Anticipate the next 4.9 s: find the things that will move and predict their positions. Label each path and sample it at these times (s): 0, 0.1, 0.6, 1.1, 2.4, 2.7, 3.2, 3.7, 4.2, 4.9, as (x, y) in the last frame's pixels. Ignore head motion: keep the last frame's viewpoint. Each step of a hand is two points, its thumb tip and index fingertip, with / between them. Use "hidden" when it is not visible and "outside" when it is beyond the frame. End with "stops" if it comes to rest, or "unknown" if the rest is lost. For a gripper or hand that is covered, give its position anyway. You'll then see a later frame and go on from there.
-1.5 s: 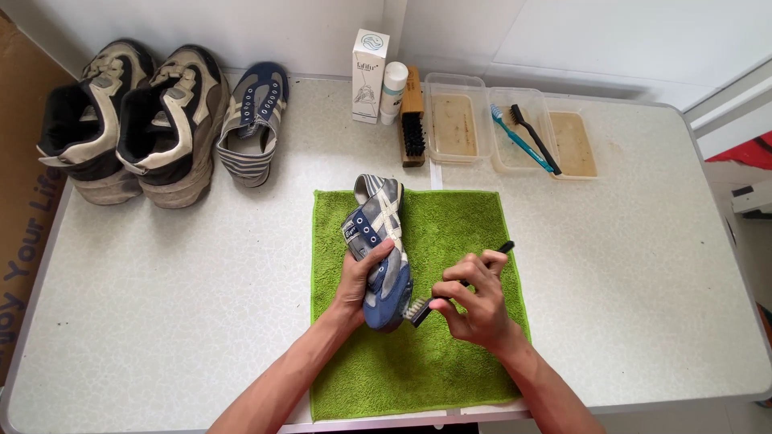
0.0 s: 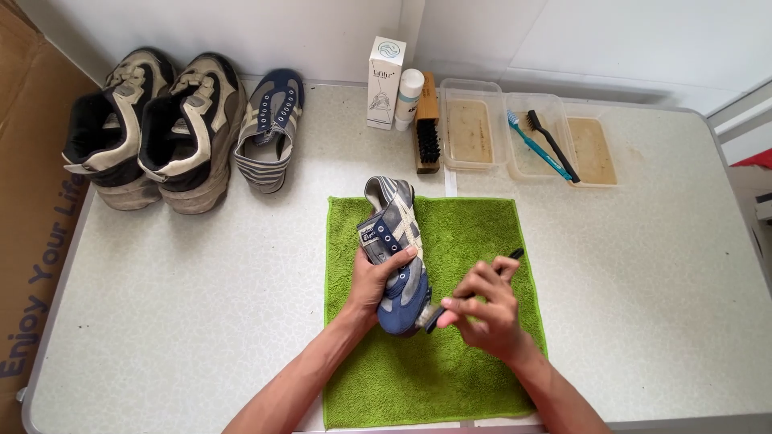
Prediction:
black-handled brush with pale bristles: (473, 291) (463, 301) (468, 296) (481, 281) (473, 273) (482, 281) (483, 292) (467, 305) (478, 293) (476, 278)
right hand: (436, 324)/(441, 304) (429, 344)/(428, 319) (432, 332)/(432, 311) (440, 306)/(444, 293) (440, 284)/(451, 293) (438, 301)/(447, 297) (436, 316)/(442, 308) (425, 342)/(432, 325) (432, 328)/(436, 306) (442, 299)/(445, 287)

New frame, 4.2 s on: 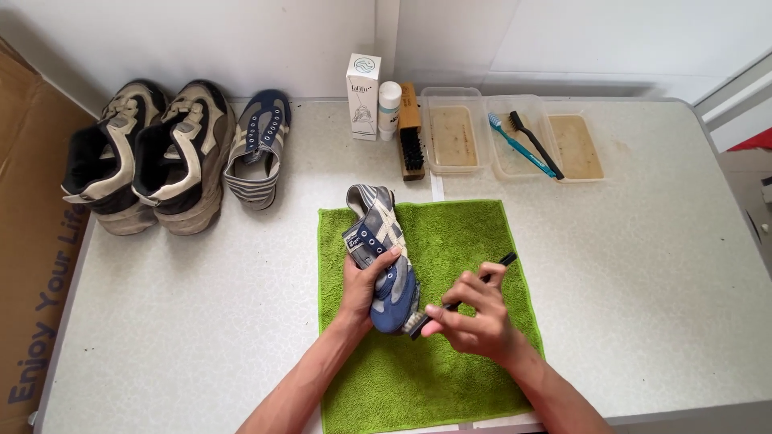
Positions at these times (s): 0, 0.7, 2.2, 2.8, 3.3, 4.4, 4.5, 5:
black-handled brush with pale bristles: (463, 295) (462, 280) (466, 273) (474, 293) (478, 299) (454, 289) (450, 283) (454, 275)
right hand: (420, 333)/(422, 311) (430, 303)/(433, 291) (431, 291)/(438, 282) (423, 323)/(432, 313) (420, 323)/(432, 319) (424, 320)/(427, 304) (424, 309)/(428, 296) (427, 293)/(435, 287)

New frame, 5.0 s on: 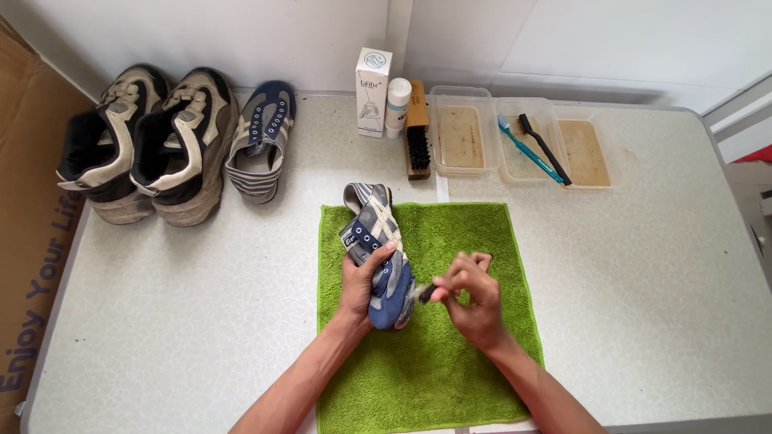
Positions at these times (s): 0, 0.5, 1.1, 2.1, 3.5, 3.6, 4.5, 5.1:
blue and grey slip-on sneaker: (378, 256) (382, 259) (384, 258) (387, 258) (387, 255) (387, 250) (394, 250) (381, 246)
black-handled brush with pale bristles: (456, 278) (456, 281) (463, 271) (475, 268) (478, 296) (480, 289) (478, 286) (489, 286)
left hand: (400, 241)/(379, 243) (404, 248)/(387, 247) (409, 249)/(389, 246) (405, 253)/(386, 240) (399, 248)/(393, 239) (384, 239)/(395, 236) (404, 305)/(429, 243) (416, 305)/(418, 230)
right hand: (428, 296)/(436, 290) (433, 304)/(439, 297) (436, 289)/(446, 287) (443, 278)/(459, 290) (426, 332)/(441, 323) (433, 322)/(440, 309) (440, 311)/(445, 300) (446, 308)/(450, 300)

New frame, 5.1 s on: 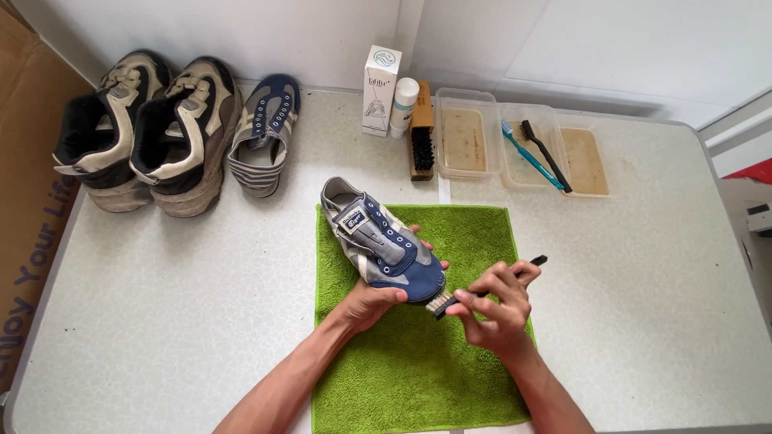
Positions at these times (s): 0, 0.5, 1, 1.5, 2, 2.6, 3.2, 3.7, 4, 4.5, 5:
black-handled brush with pale bristles: (489, 287) (485, 287) (493, 274) (497, 277) (482, 294) (477, 292) (485, 284) (492, 272) (487, 276) (502, 276) (484, 293)
left hand: (414, 304)/(418, 229) (416, 298)/(425, 236) (416, 290)/(416, 236) (417, 293)/(419, 240) (415, 291)/(422, 240) (418, 290)/(424, 240) (415, 290)/(421, 238) (425, 288)/(422, 235) (426, 288)/(420, 235) (422, 292)/(425, 241) (417, 283)/(420, 235)
right hand: (445, 308)/(449, 300) (440, 308)/(442, 297) (450, 290)/(454, 281) (452, 294)/(455, 286) (429, 309)/(437, 305) (423, 311)/(434, 306) (440, 304)/(446, 295) (453, 289)/(457, 280) (448, 295)/(453, 285) (455, 286)/(460, 281) (430, 305)/(437, 302)

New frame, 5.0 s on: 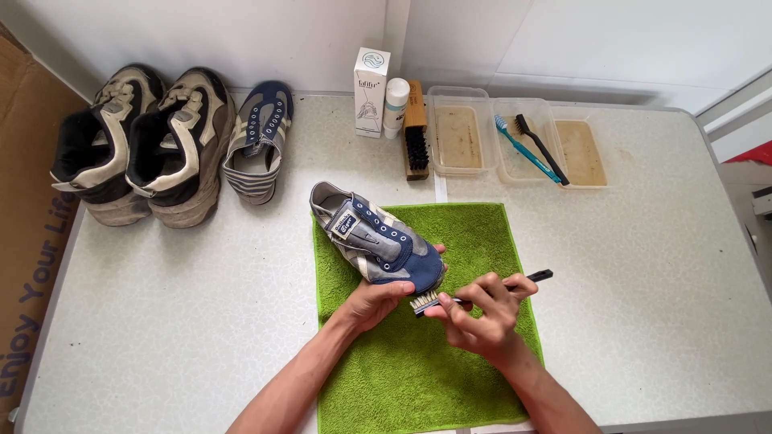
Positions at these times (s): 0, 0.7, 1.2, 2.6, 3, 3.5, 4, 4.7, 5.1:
blue and grey slip-on sneaker: (375, 240) (373, 239) (372, 240) (369, 241) (370, 239) (370, 244) (367, 249) (359, 250) (355, 251)
black-handled brush with pale bristles: (482, 293) (495, 270) (487, 273) (483, 277) (484, 269) (496, 259) (518, 194) (519, 182) (484, 257)
left hand: (417, 286)/(419, 238) (371, 270)/(376, 234) (404, 277)/(408, 231) (417, 290)/(421, 241) (422, 286)/(417, 237) (428, 288)/(430, 239) (419, 269)/(432, 250) (390, 248)/(410, 237) (402, 270)/(405, 255)
right hand: (429, 307)/(436, 304) (452, 283)/(457, 278) (450, 290)/(453, 285) (445, 295)/(449, 289) (453, 284)/(457, 278) (464, 264)/(472, 266) (492, 186)/(492, 181) (482, 173)/(488, 170) (436, 270)/(441, 268)

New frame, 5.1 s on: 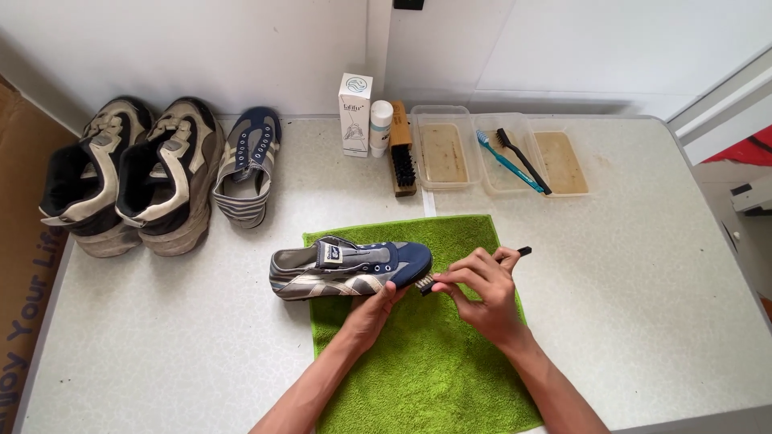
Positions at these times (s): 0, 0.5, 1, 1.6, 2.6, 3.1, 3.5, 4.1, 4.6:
black-handled brush with pale bristles: (475, 269) (477, 266) (476, 268) (474, 271) (482, 261) (470, 269) (468, 271) (466, 264) (467, 255)
left hand: (397, 285)/(399, 270) (410, 274)/(407, 265) (412, 269)/(406, 264) (408, 273)/(405, 266) stops
right hand: (430, 284)/(434, 282) (432, 271)/(437, 278) (433, 271)/(437, 281) (431, 272)/(436, 283) (437, 263)/(447, 276) (425, 279)/(434, 290) (424, 279)/(428, 288) (428, 274)/(444, 286) (439, 262)/(453, 274)

